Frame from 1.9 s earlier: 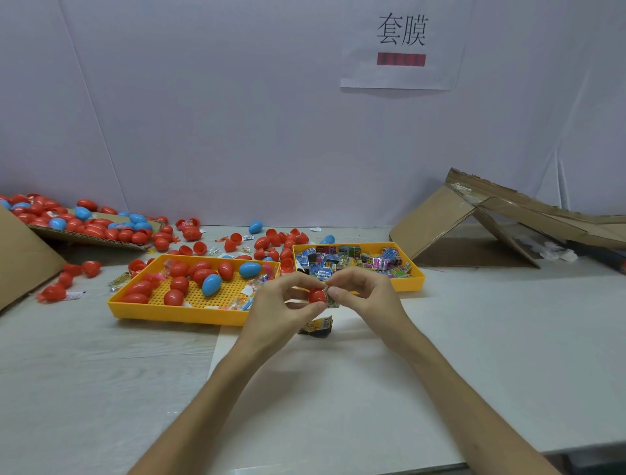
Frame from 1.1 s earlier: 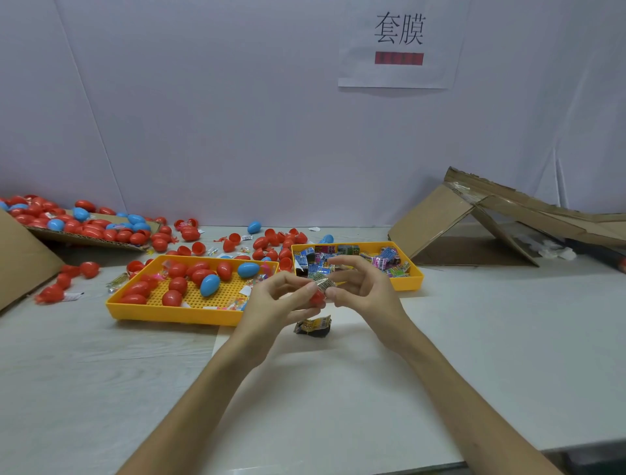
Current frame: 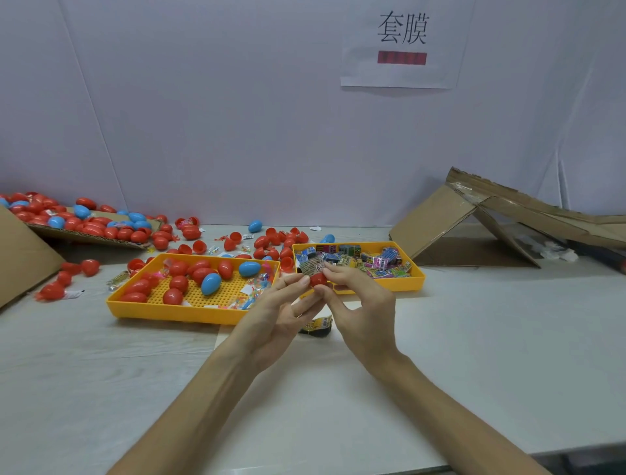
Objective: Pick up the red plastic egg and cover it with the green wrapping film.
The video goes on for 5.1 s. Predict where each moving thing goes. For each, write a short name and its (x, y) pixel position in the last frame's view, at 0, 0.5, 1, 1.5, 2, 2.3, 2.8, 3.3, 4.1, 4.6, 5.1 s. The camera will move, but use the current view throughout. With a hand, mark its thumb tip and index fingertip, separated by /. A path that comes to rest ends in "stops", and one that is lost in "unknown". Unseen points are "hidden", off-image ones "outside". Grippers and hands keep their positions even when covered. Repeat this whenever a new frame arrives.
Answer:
green wrapping film: (312, 267) (311, 270) (313, 269) (312, 265) (313, 270) (313, 269) (314, 273) (314, 275) (317, 275) (314, 275) (317, 281)
left hand: (314, 278)/(319, 271) (315, 272)/(328, 267) (316, 275)/(328, 272) (311, 273)/(330, 270) (312, 267)/(333, 267) (308, 267)/(334, 266) (316, 266)/(333, 271) (318, 275)/(336, 276) (312, 274)/(325, 264) (309, 272)/(322, 268) (313, 280)/(322, 273)

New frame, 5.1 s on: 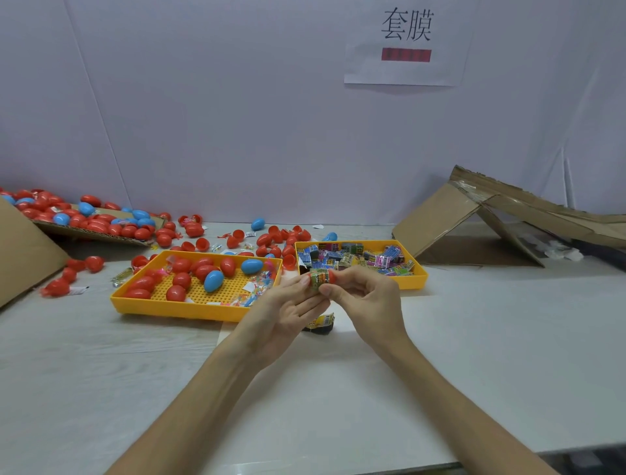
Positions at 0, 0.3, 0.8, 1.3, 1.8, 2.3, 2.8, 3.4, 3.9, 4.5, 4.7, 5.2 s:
left hand: (315, 277)/(325, 271) (314, 276)/(322, 265) (319, 297)/(324, 271) (324, 297)/(326, 276) (318, 274)/(328, 263) (320, 275)/(334, 269) (301, 263)/(330, 266) (299, 266)/(335, 297) (316, 273)/(325, 264) (319, 273)/(320, 265) (318, 273)/(322, 268) (323, 276)/(323, 274)
right hand: (320, 285)/(326, 274) (323, 277)/(326, 263) (312, 300)/(310, 267) (311, 294)/(309, 276) (326, 275)/(324, 259) (338, 268)/(329, 265) (324, 282)/(324, 261) (330, 276)/(325, 259) (335, 270)/(330, 261) (328, 278)/(332, 274) (333, 279)/(329, 280) (335, 277)/(328, 271)

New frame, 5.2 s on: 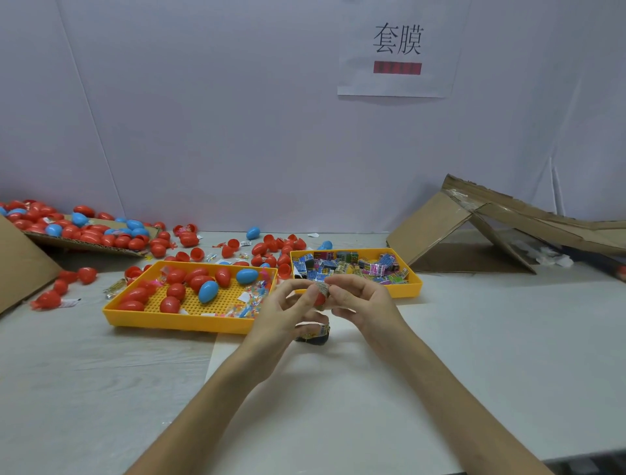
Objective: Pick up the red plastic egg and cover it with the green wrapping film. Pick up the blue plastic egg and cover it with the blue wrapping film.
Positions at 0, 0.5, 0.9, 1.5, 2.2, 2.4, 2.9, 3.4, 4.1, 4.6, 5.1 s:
red plastic egg: (320, 296) (316, 294) (345, 271) hidden hidden hidden hidden hidden hidden hidden hidden
green wrapping film: (322, 291) (316, 291) (344, 276) hidden hidden hidden hidden hidden hidden hidden hidden
blue wrapping film: hidden hidden hidden hidden hidden hidden hidden (342, 307) (328, 309) (321, 306) (320, 298)
stack of colorful wrapping films: (315, 335) (315, 335) (315, 335) (328, 334) (324, 335) stops
yellow wrapping film: (316, 331) (316, 331) (316, 331) (330, 333) (325, 332) (327, 333) (327, 332) (353, 310) (339, 313) (368, 267) hidden
left hand: (318, 286)/(318, 283) (321, 292)/(314, 291) (310, 304)/(312, 295) (319, 336)/(334, 323) (317, 337)/(325, 305) (318, 337)/(325, 308) (317, 338)/(324, 314) (318, 335)/(327, 322) (317, 309)/(320, 311) (311, 307)/(315, 304) (313, 301)/(313, 297)
right hand: (330, 287)/(323, 280) (316, 305)/(320, 289) (349, 268)/(341, 266) (453, 218)/(442, 211) (345, 331)/(327, 327) (343, 332)/(331, 327) (340, 330)/(333, 325) (350, 300)/(354, 302) (341, 301)/(342, 301) (377, 272)/(379, 267) (320, 298)/(328, 287)

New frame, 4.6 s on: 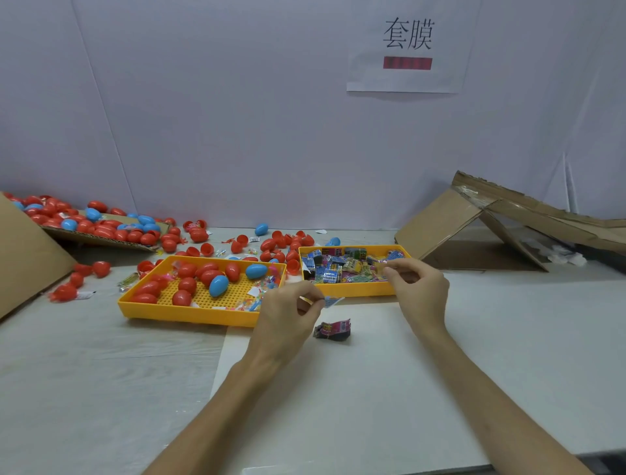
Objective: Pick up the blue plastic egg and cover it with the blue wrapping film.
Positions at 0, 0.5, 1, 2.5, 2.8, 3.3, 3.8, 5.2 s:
blue wrapping film: (330, 301) (329, 293) (336, 296) (343, 299) (334, 295) (335, 295) (334, 297) (340, 287)
left hand: (320, 302)/(324, 299) (322, 296)/(322, 292) (339, 306)/(330, 276) (335, 297)/(337, 294) (330, 289)/(328, 293) (328, 291)/(325, 297) (322, 295)/(319, 300) (234, 286)/(225, 272)
right hand: (386, 268)/(387, 263) (329, 292)/(336, 282) (344, 297)/(343, 275) (341, 294)/(335, 283) (341, 292)/(344, 296) (342, 295)/(344, 297) (342, 295)/(343, 292) (349, 291)/(353, 288)

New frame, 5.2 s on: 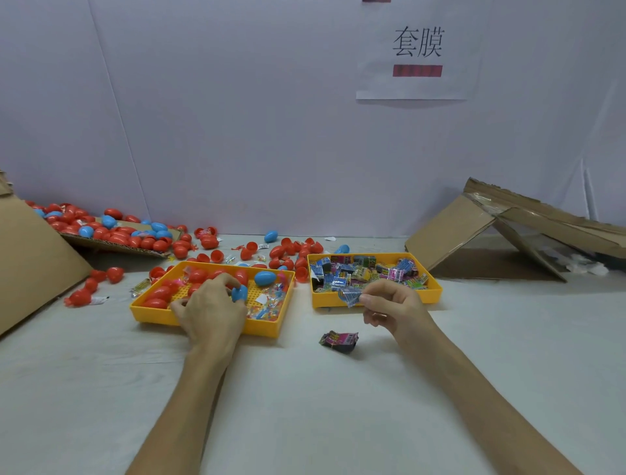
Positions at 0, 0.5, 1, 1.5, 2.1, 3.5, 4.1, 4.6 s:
blue plastic egg: (239, 294) (291, 276) (328, 303) (330, 293) (338, 303) (340, 311) (340, 306) (343, 302)
blue wrapping film: (349, 296) (351, 295) (348, 298) (353, 291) (347, 301) (349, 310) (344, 302) (344, 299)
left hand: (243, 293)/(234, 279) (291, 285)/(292, 260) (343, 313)/(337, 290) (329, 296)/(329, 277) (339, 305)/(337, 286) (344, 316)/(350, 297) (344, 311)/(339, 296) (336, 304)/(335, 298)
right hand: (358, 300)/(362, 298) (356, 298)/(362, 299) (355, 299)/(359, 299) (357, 294)/(361, 294) (353, 300)/(350, 298) (346, 305)/(348, 302) (343, 311)/(346, 282) (340, 314)/(343, 282)

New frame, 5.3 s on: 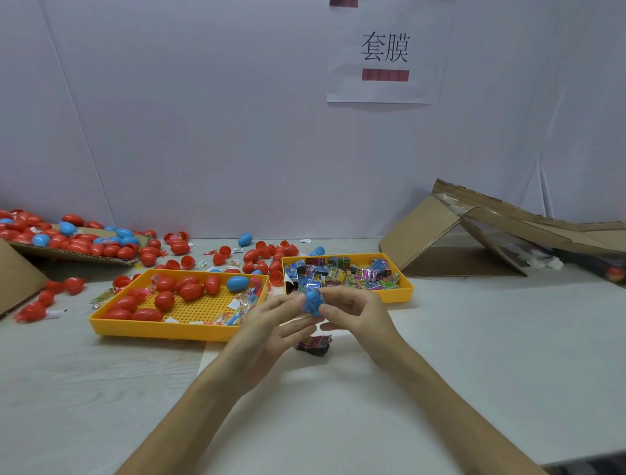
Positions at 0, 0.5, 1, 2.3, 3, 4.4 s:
blue plastic egg: (312, 302) (308, 308) (310, 309) (317, 320) (312, 303) (316, 303)
blue wrapping film: (312, 296) (309, 305) (311, 307) (317, 318) (313, 302) (316, 302)
left hand: (307, 299)/(312, 297) (303, 305)/(309, 295) (307, 306)/(307, 291) (324, 334)/(317, 304) (311, 307)/(309, 293) (309, 301)/(320, 285)

